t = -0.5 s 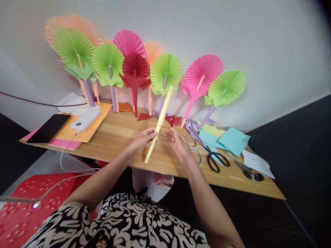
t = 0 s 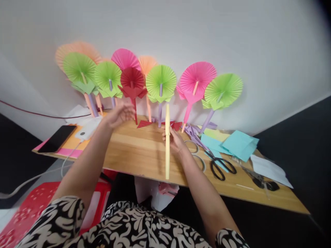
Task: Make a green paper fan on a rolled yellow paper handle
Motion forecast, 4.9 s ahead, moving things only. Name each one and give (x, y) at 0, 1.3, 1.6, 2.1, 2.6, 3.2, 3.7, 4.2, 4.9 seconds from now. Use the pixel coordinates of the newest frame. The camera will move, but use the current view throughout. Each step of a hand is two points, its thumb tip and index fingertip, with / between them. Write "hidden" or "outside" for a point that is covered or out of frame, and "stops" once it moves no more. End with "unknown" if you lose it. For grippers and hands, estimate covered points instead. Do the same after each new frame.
green paper fan with rolled yellow handle: (168, 138) (159, 145) (161, 146) (164, 150) (165, 148) (158, 142) (151, 137) (151, 139) (154, 134)
left hand: (131, 104)/(136, 110) (144, 111)/(151, 116) (155, 120)/(156, 119) (152, 118)/(155, 124) (158, 122)/(160, 124) (150, 116)/(151, 119) (137, 112)/(143, 113) (142, 112)/(147, 119) (158, 121)/(161, 126)
right hand: (169, 127)/(163, 129) (156, 140)/(154, 144) (157, 138)/(154, 142) (157, 138)/(154, 140) (161, 136)/(155, 138) (156, 141)/(152, 142) (159, 160)/(159, 154) (163, 168)/(164, 160) (162, 167)/(162, 159)

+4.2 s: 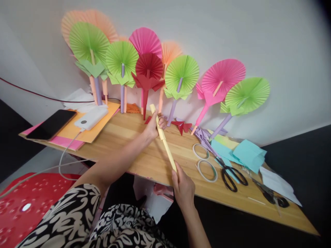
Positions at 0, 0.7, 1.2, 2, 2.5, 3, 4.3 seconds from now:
green paper fan with rolled yellow handle: (163, 138) (167, 133) (171, 134) (164, 135) (161, 159) (162, 163) (167, 136)
left hand: (156, 106)/(161, 116) (174, 118)/(176, 124) (176, 119)/(183, 128) (155, 108)/(167, 112) (163, 115)/(166, 123) (174, 130)/(169, 143) (184, 145)/(176, 155)
right hand: (174, 172)/(173, 162) (172, 171)/(172, 161) (172, 171)/(175, 159) (173, 170)/(171, 164) (172, 201)/(162, 202) (171, 208)/(161, 218) (168, 196)/(160, 201)

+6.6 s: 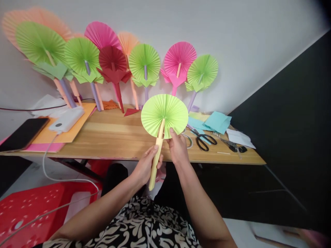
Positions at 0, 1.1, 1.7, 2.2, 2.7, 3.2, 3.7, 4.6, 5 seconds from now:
green paper fan with rolled yellow handle: (161, 134) (166, 132) (161, 136) (159, 133) (153, 131) (151, 134) (146, 134) (153, 128) (158, 126)
left hand: (159, 144)/(161, 151) (143, 123)/(147, 127) (145, 114)/(149, 118) (142, 109)/(147, 112) unknown
right hand: (171, 128)/(167, 126) (164, 135)/(162, 141) (162, 136)/(159, 148) (164, 136)/(155, 145) (157, 136)/(156, 129) (151, 134)/(149, 128) (145, 134)/(142, 133) (167, 140)/(166, 138) (164, 118)/(164, 114)

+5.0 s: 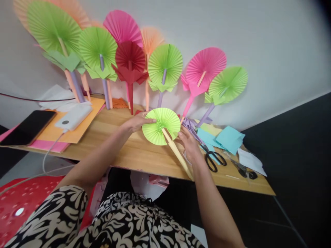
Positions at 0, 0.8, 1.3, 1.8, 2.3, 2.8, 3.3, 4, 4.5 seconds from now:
green paper fan with rolled yellow handle: (169, 140) (158, 140) (157, 141) (157, 139) (156, 138) (158, 140) (160, 142) (160, 153) (160, 153)
left hand: (157, 122)/(159, 117) (150, 121)/(152, 114) (150, 121)/(151, 114) (150, 120)/(150, 113) (149, 119)/(149, 113) (150, 117)/(150, 116) (149, 116)/(147, 118) (156, 125)/(154, 126) (155, 124)/(153, 125)
right hand: (177, 133)/(176, 126) (159, 128)/(159, 125) (157, 133)/(157, 128) (156, 132)/(156, 129) (157, 134)/(157, 131) (161, 128)/(160, 126) (163, 126)/(163, 122) (155, 124)/(157, 126) (156, 123)/(158, 126)

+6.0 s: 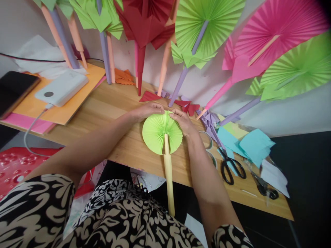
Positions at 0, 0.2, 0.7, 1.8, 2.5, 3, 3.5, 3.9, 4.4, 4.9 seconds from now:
green paper fan with rolled yellow handle: (167, 151) (167, 151) (167, 149) (166, 148) (167, 146) (169, 141) (169, 137) (168, 137) (166, 138) (164, 141)
larger white tape roll: (212, 161) (212, 161) (212, 161) (212, 161) (212, 161) (209, 189) (222, 200) (209, 194) (212, 165) (212, 165)
left hand: (167, 114)/(163, 114) (166, 113)/(163, 113) (166, 111)/(163, 112) (166, 119)/(169, 116) (167, 116)/(168, 113) (166, 109)/(166, 107) (161, 106)/(162, 103) (160, 105)/(163, 102) (163, 108)/(164, 103) (163, 107)/(165, 101)
right hand: (168, 114)/(171, 117) (169, 114)/(172, 117) (169, 117)/(167, 111) (169, 119)/(167, 113) (175, 111)/(170, 109) (188, 135)/(185, 141) (176, 148)/(174, 151) (213, 184)/(207, 176) (174, 140)/(170, 142) (163, 159)/(159, 153)

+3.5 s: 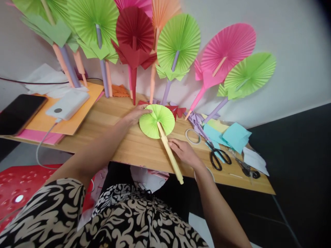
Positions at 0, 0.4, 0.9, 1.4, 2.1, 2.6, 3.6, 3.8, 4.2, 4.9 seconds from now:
green paper fan with rolled yellow handle: (163, 136) (163, 136) (161, 137) (159, 139) (171, 138) (178, 135) (173, 135) stops
larger white tape roll: (208, 175) (202, 180) (197, 150) stops
left hand: (154, 111)/(154, 108) (153, 110)/(155, 108) (155, 112)/(156, 108) (155, 111)/(156, 107) (151, 106)/(149, 105) (156, 109)/(157, 112) (151, 105)/(153, 105) (157, 115)/(155, 112) (156, 115)/(154, 113) (149, 105)/(148, 106)
right hand: (170, 143)/(169, 147) (205, 171)/(200, 165) (168, 136)/(165, 140) (160, 152)/(157, 149) (174, 150)/(172, 147) (186, 146)/(187, 139) (181, 146)/(180, 139) stops

